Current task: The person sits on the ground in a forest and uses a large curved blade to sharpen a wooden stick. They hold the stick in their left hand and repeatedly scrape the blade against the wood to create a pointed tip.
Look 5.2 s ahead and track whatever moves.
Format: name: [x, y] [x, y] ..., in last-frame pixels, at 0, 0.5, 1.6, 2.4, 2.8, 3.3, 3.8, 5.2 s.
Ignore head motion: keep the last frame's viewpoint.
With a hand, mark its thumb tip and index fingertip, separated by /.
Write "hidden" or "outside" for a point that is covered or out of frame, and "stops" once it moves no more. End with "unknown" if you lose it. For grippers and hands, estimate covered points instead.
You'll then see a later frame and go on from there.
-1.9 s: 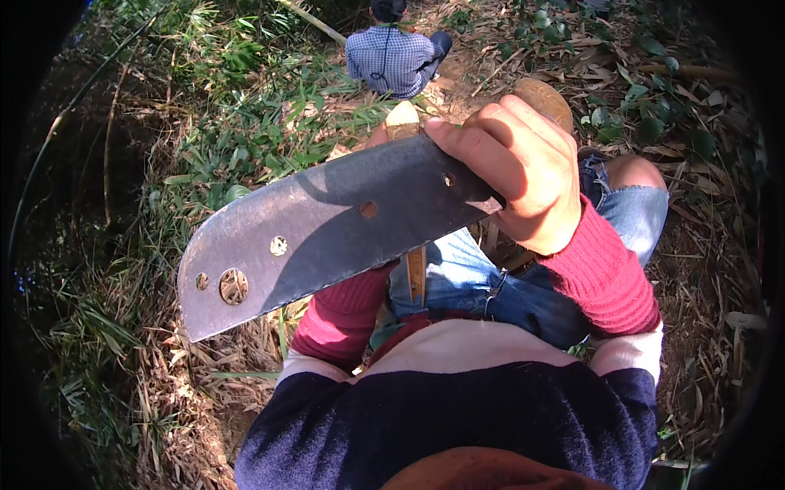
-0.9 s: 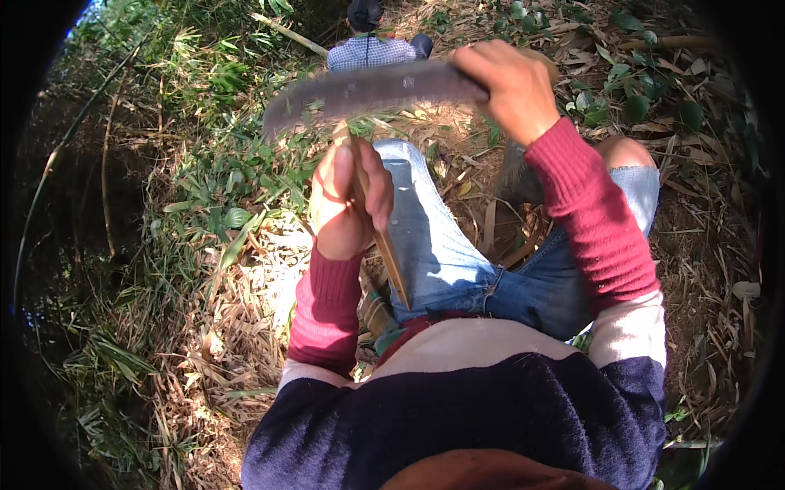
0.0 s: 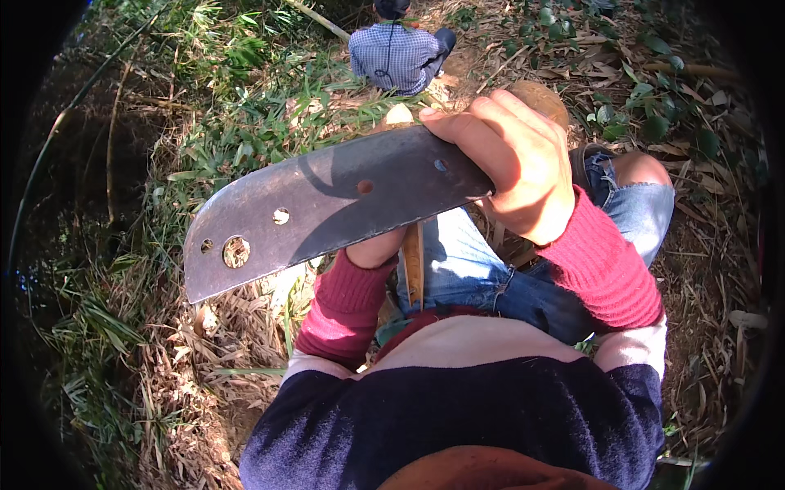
large curved blade with holes: [358, 192] [384, 205] [362, 97] [381, 192] [489, 42] [356, 164] [376, 215] [390, 221]
pointed bamboo stick: [412, 239] [414, 247] [403, 222] [409, 237] [387, 229] [409, 227] [410, 259] [413, 267]
left hand: [378, 174]/[414, 169] [388, 167]/[426, 170] [377, 135]/[415, 158] [387, 179]/[427, 194] [341, 159]/[375, 192] [395, 156]/[430, 160] [390, 176]/[418, 168] [406, 165]/[436, 174]
right hand: [455, 160]/[441, 116] [468, 146]/[448, 127] [484, 116]/[468, 83] [463, 114]/[462, 97] [502, 60]/[519, 53] [463, 147]/[466, 110] [449, 174]/[459, 142] [458, 179]/[459, 144]

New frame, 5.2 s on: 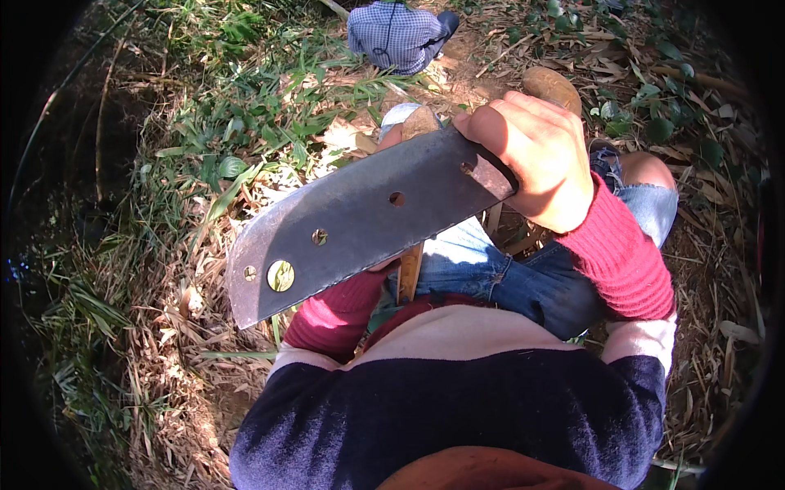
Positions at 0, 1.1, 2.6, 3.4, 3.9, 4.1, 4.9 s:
large curved blade with holes: [390, 205] [464, 27] [372, 188] [380, 177] [414, 147] [533, 13] [380, 110]
pointed bamboo stick: [411, 255] [379, 218] [413, 233] [413, 235] [414, 217] [395, 221] [410, 214]
left hand: [409, 145]/[440, 156] [339, 138]/[369, 178] [410, 154]/[437, 168] [411, 140]/[441, 143] [418, 148]/[430, 171] [383, 143]/[411, 146] [420, 141]/[428, 119]
right hand: [466, 163]/[470, 126] [531, 64]/[540, 49] [460, 155]/[458, 124] [480, 146]/[478, 116] [504, 107]/[486, 94] [586, 47]/[582, 27] [497, 130]/[498, 96]

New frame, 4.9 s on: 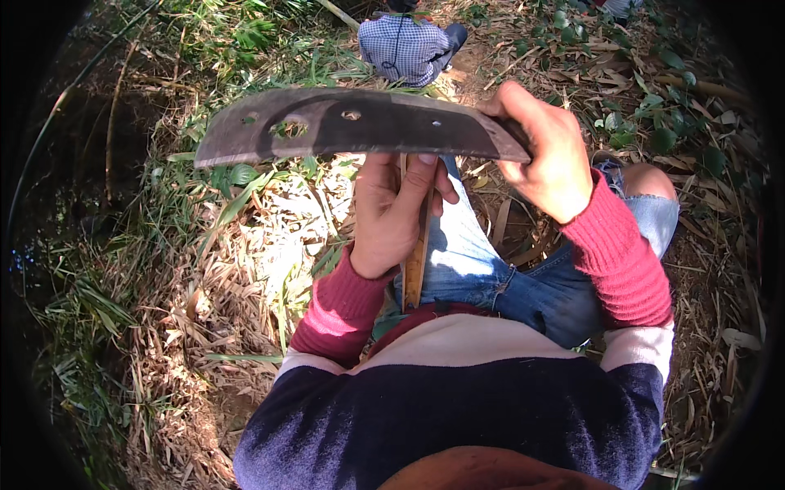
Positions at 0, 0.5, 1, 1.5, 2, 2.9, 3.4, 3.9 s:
large curved blade with holes: [390, 124] [387, 188] [548, 35] [531, 37] [509, 33] [505, 33] [498, 37] [495, 43]
pointed bamboo stick: [417, 223] [421, 236] [407, 224] [360, 212] [374, 206] [389, 201] [391, 209] [384, 209]
left hand: [427, 154]/[435, 132] [404, 151]/[455, 165] [382, 142]/[423, 152] [286, 113]/[329, 149] [317, 102]/[356, 137] [353, 112]/[402, 95] [372, 127]/[418, 108] [357, 129]/[374, 74]
right hand: [501, 143]/[502, 111] [473, 153]/[471, 129] [566, 62]/[576, 51] [560, 69]/[570, 61] [555, 75]/[567, 70] [547, 76]/[564, 77] [545, 80]/[561, 81] [543, 83]/[558, 82]

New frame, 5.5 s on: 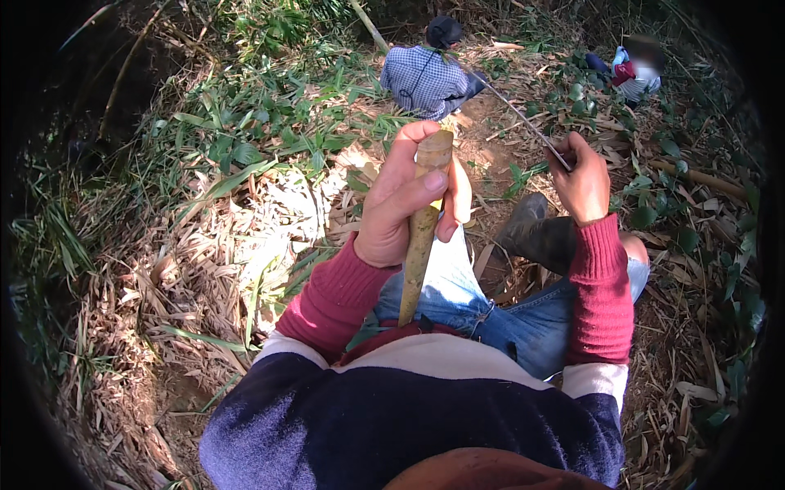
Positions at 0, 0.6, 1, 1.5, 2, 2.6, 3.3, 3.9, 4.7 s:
large curved blade with holes: [520, 116] [521, 120] [519, 118] [516, 114] [462, 105] [430, 162] [570, 95] [423, 179] [497, 103]
pointed bamboo stick: [422, 227] [424, 225] [424, 224] [435, 221] [445, 225] [441, 233] [442, 220] [443, 236] [447, 222]
left hand: [436, 174]/[443, 129] [418, 166]/[446, 148] [420, 158]/[464, 147] [461, 167]/[471, 138] [467, 161]/[477, 142] [471, 193]/[472, 185] [456, 159]/[471, 151] [461, 177]/[470, 195] [461, 165]/[478, 160]
right hand: [552, 156]/[565, 153] [549, 154]/[564, 154] [549, 154]/[565, 155] [549, 153]/[564, 155] [529, 172]/[543, 155] [502, 157]/[504, 143] [570, 129]/[585, 125] [495, 163]/[501, 147] [552, 161]/[570, 148]

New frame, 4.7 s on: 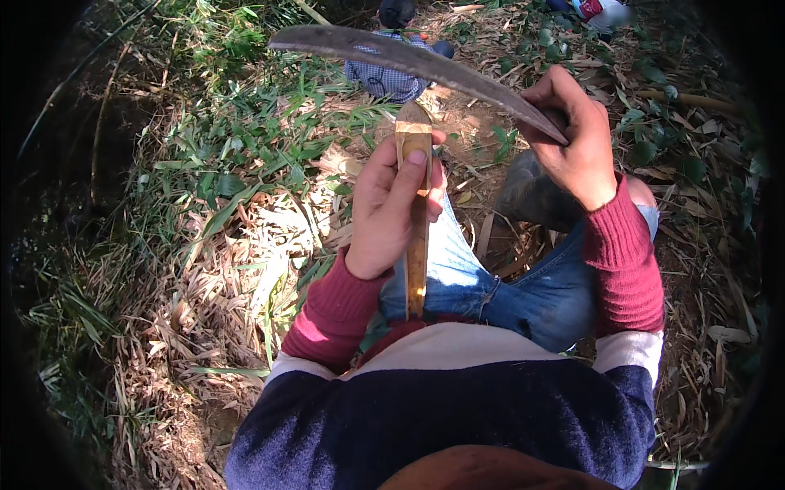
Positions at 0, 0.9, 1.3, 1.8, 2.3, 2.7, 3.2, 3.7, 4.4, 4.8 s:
large curved blade with holes: [442, 71] [372, 164] [538, 23] [353, 183] [355, 178] [360, 158] [385, 85] [349, 189] [366, 120] [356, 212]
pointed bamboo stick: [417, 214] [417, 225] [393, 212] [408, 230] [413, 221] [408, 222] [406, 219] [412, 231] [411, 225] [411, 254]
left hand: [415, 150]/[436, 139] [412, 158]/[426, 164] [387, 151]/[399, 129] [406, 184]/[418, 180] [411, 173]/[423, 180] [401, 164]/[416, 168] [394, 160]/[416, 151] [407, 186]/[421, 183] [388, 166]/[421, 159] [410, 213]/[415, 192]
right hand: [520, 119]/[537, 98] [446, 137]/[436, 111] [548, 58]/[562, 56] [425, 165]/[443, 129] [431, 166]/[428, 124] [441, 130]/[436, 109] [481, 115]/[492, 87] [447, 153]/[438, 135] [475, 129]/[490, 98] [448, 173]/[452, 146]

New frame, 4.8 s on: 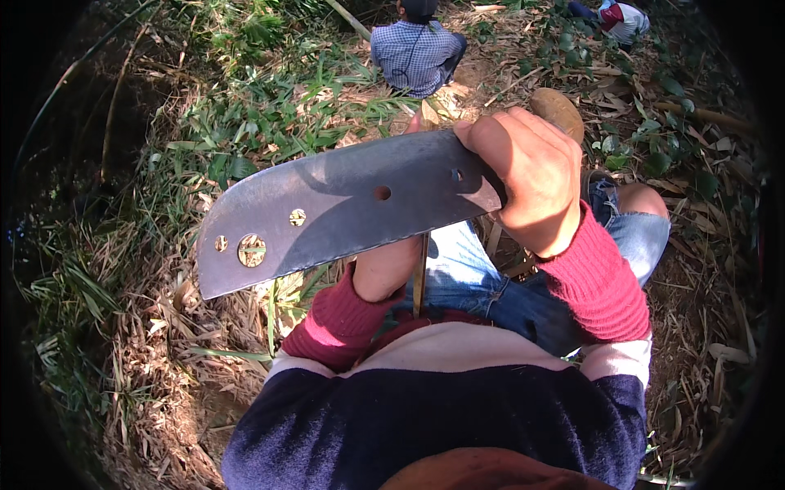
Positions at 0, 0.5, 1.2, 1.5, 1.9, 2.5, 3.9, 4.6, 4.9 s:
large curved blade with holes: [372, 197] [522, 51] [362, 182] [381, 168] [540, 41] [371, 188] [574, 112] [573, 119] [573, 119]
pointed bamboo stick: [422, 245] [426, 214] [425, 227] [430, 216] [412, 209] [424, 234] [442, 195] [457, 195] [462, 194]
left hand: [424, 204]/[430, 184] [410, 169]/[432, 130] [430, 185]/[433, 176] [414, 165]/[438, 166] [382, 149]/[416, 119] [425, 188]/[438, 180] [472, 119]/[443, 55] [478, 124]/[482, 74] [477, 124]/[493, 95]
right hand: [466, 165]/[472, 138] [540, 86]/[551, 77] [456, 174]/[455, 134] [468, 143]/[457, 122] [544, 75]/[558, 75] [458, 169]/[473, 143] [610, 135]/[611, 122] [606, 143]/[611, 131] [604, 141]/[613, 131]

